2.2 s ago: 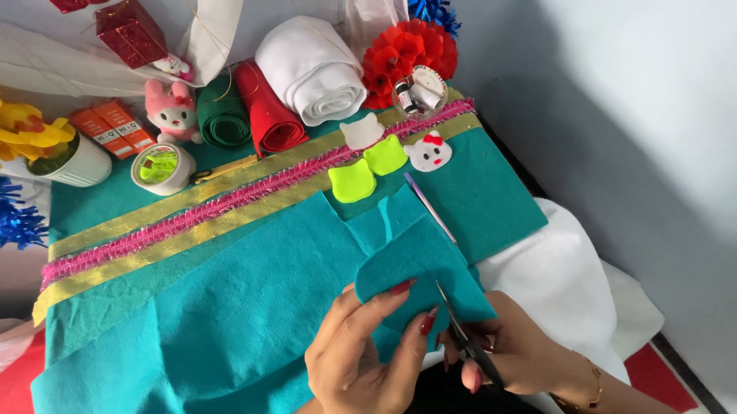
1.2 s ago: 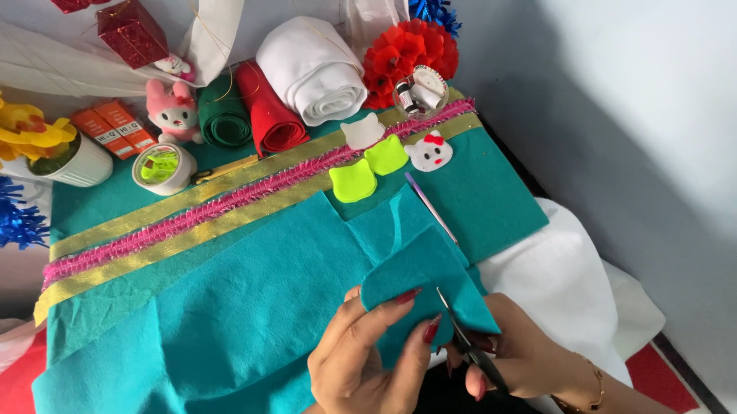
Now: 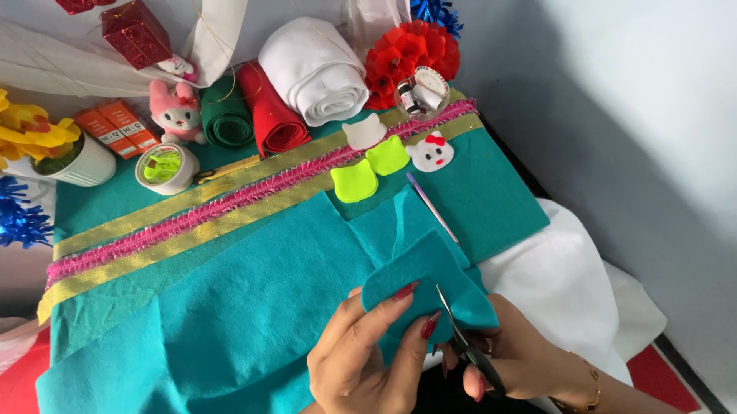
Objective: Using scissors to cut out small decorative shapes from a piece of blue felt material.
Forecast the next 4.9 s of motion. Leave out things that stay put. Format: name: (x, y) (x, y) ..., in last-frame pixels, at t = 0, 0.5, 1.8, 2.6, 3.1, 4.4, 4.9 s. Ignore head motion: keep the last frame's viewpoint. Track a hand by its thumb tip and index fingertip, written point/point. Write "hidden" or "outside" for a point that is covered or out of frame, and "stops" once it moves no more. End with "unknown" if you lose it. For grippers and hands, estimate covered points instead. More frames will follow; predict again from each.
black-handled scissors: (463, 339) (463, 343) (471, 341) (621, 278) (489, 329) (495, 342) (488, 344)
small blue felt piece: (424, 285) (423, 290) (417, 301) (403, 285) (414, 288) (413, 306) (422, 310)
left hand: (431, 315)/(408, 296) (423, 314)/(404, 296) (431, 313)/(415, 304) (413, 301)/(394, 281) (432, 312)/(405, 272) (431, 324)/(404, 290) (443, 337)/(409, 296)
right hand: (465, 378)/(438, 341) (454, 381)/(434, 333) (487, 369)/(410, 290) (630, 338)/(587, 274) (510, 357)/(459, 343) (526, 377)/(515, 376) (524, 361)/(430, 357)

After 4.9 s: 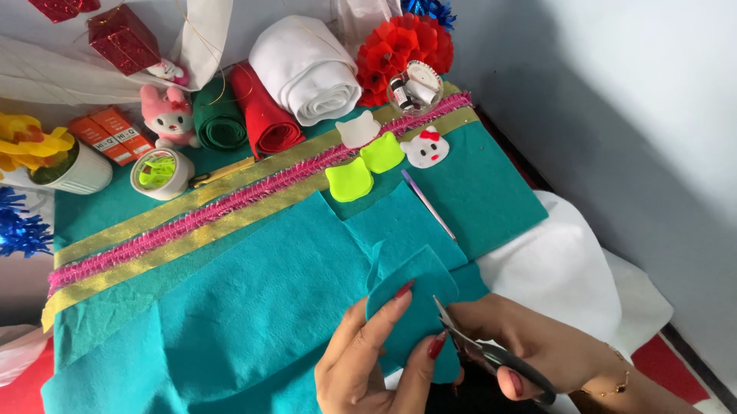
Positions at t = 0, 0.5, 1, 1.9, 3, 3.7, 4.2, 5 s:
left hand: (437, 337)/(401, 297) (437, 334)/(407, 291) (423, 327)/(404, 292) stops
right hand: (510, 365)/(423, 358) (487, 383)/(469, 352) (488, 379)/(456, 353) (479, 372)/(459, 354) (460, 375)/(471, 356) (465, 379)/(475, 352) (457, 374)/(474, 358) (463, 384)/(476, 356)

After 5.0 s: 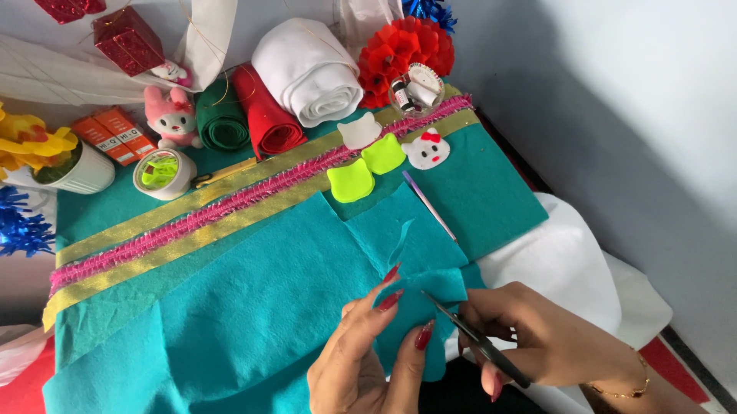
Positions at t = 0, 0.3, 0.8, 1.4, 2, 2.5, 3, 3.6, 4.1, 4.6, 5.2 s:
small blue felt piece: (415, 310) (417, 310) (420, 312) (419, 314) (417, 313) (419, 312) (419, 314) (424, 318) stops
left hand: (426, 323)/(395, 303) (420, 329)/(416, 327) (425, 326)/(423, 326) (426, 323)/(431, 324) (421, 324)/(433, 324) (423, 324)/(435, 324) (428, 325)/(435, 325) (437, 331)/(442, 330) (430, 330)/(440, 328) (432, 335)/(443, 332) (434, 331)/(445, 332)
right hand: (463, 381)/(476, 353) (473, 380)/(471, 354) (470, 379)/(471, 349) (477, 384)/(445, 343) (459, 378)/(451, 341) (467, 367)/(436, 348) (469, 382)/(430, 335) (466, 388)/(428, 328) (460, 366)/(426, 329) (471, 382)/(434, 336) (474, 390)/(443, 317)

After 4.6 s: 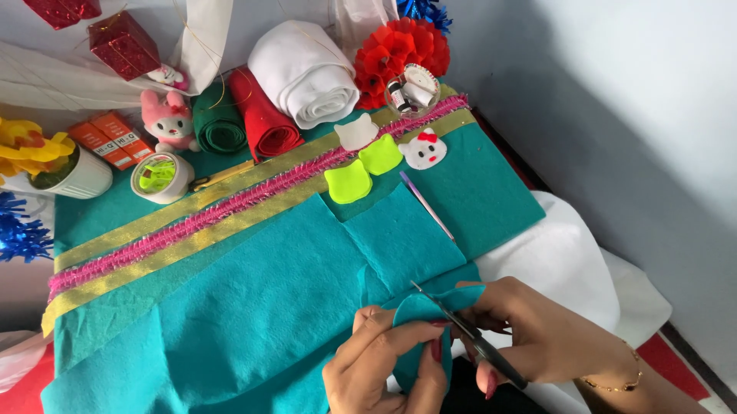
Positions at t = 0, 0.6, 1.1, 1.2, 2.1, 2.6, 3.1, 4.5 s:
left hand: (427, 335)/(438, 332) (429, 331)/(440, 332) (424, 338)/(440, 337) (423, 337)/(439, 337) (440, 346)/(429, 342) (432, 347)/(432, 347) (420, 349)/(429, 349) (426, 345)/(429, 339)
right hand: (467, 382)/(430, 336) (471, 390)/(440, 317) (460, 388)/(438, 340) (459, 389)/(451, 349) (454, 382)/(451, 347) (463, 393)/(460, 343) (481, 370)/(461, 289) (460, 392)/(484, 352)

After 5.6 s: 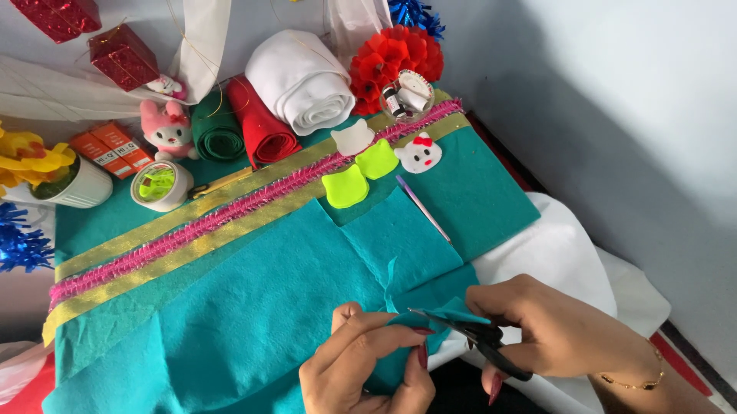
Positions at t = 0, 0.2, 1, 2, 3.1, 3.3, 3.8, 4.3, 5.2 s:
black-handled scissors: (474, 332) (475, 328) (488, 289) (480, 297) (496, 254) (482, 265) (463, 306) (445, 318) (486, 276)
small blue felt piece: (410, 325) (404, 321) (390, 277) (395, 283) (397, 262) (400, 286) (399, 291) (397, 290) (412, 288)
left hand: (417, 340)/(420, 339) (409, 341)/(417, 326) (398, 307)/(397, 287) (415, 313)/(391, 295) (376, 308)/(361, 252) (401, 306)/(383, 270) (416, 310)/(381, 291) (415, 306)/(395, 294) (401, 304)/(381, 273)
right hand: (471, 374)/(507, 337) (472, 374)/(498, 339) (476, 327)/(483, 298) (467, 338)/(477, 309) (472, 282)/(492, 276) (470, 287)/(484, 286) (450, 347)/(468, 313) (429, 360)/(455, 333) (453, 311)/(450, 283)

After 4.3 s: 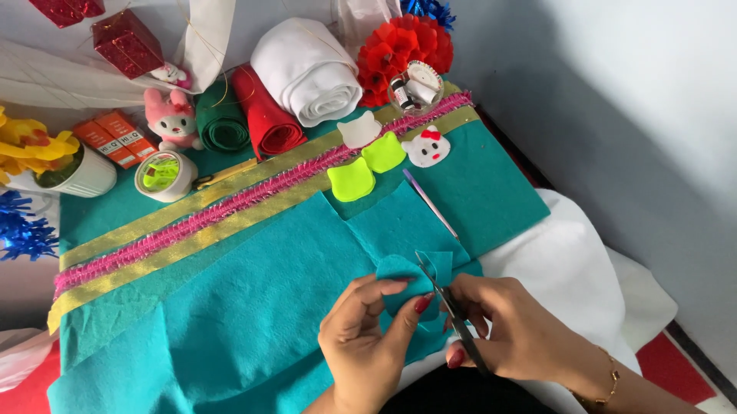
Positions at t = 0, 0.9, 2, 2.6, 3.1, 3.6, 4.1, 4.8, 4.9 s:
black-handled scissors: (453, 313) (495, 271) (497, 276) (458, 329) (455, 332) (457, 329) stops
small blue felt piece: (405, 284) (420, 282) (426, 282) (407, 283) (411, 285) (416, 290) stops
left hand: (423, 300)/(403, 287) (409, 298)/(389, 266) (433, 321)/(425, 281) (412, 306)/(402, 279) (423, 310)/(401, 281) (428, 313)/(405, 282) stops
right hand: (436, 355)/(462, 328) (461, 306)/(458, 277) (489, 320)/(462, 279) (459, 363)/(426, 324) (453, 358)/(419, 319) (453, 354)/(429, 328) (450, 354)/(442, 340) (448, 353)/(447, 341) (446, 353)/(450, 344)

